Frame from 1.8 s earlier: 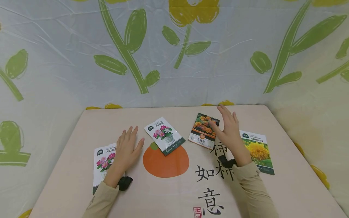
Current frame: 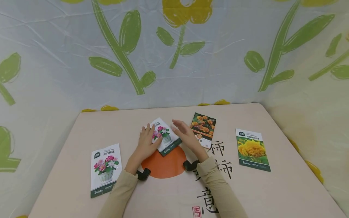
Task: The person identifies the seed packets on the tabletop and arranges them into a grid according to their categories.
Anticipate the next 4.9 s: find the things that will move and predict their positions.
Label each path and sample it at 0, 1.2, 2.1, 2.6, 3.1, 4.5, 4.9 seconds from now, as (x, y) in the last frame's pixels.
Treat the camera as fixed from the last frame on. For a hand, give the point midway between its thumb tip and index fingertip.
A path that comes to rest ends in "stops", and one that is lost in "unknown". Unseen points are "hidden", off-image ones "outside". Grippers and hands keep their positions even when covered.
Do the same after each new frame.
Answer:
right hand: (179, 125) (172, 140) (172, 140) (171, 140) (171, 140) (168, 140) (167, 139)

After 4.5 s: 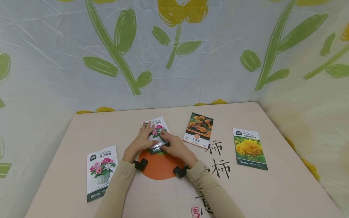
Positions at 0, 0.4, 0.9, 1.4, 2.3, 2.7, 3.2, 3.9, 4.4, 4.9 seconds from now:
white pink-lotus seed packet: (156, 134) (156, 133) (156, 131) (155, 130) (155, 128) stops
left hand: (162, 133) (161, 132) (160, 130) (160, 129) (160, 126) (160, 126) (160, 125) (162, 127) stops
right hand: (166, 141) (164, 139) (163, 137) (162, 136) (161, 134) unknown

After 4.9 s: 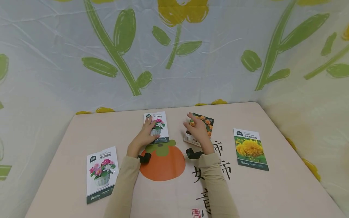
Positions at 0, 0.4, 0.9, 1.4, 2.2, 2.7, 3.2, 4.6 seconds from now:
orange marigold seed packet: (199, 130) (199, 130) (199, 130) (198, 129) (196, 128) (195, 128) (193, 126) (185, 124)
right hand: (191, 119) (199, 122) (199, 128) unknown

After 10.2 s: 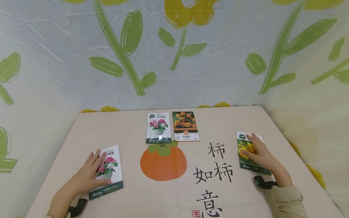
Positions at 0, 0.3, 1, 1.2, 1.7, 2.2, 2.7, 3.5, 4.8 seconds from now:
white pink-lotus seed packet: (105, 171) (105, 171) (106, 172) (107, 173) (109, 175) (113, 176) (116, 177) hidden (126, 177)
left hand: (114, 168) (115, 170) (116, 171) (116, 172) (119, 174) (124, 176) (127, 176) unknown

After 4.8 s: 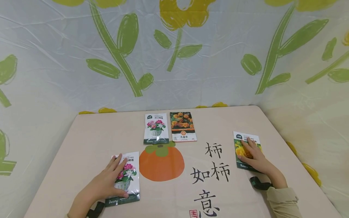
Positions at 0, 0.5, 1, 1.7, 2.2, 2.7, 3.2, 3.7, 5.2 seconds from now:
white pink-lotus seed packet: (124, 178) hidden hidden hidden (131, 177) (133, 176) (136, 176) hidden (145, 174)

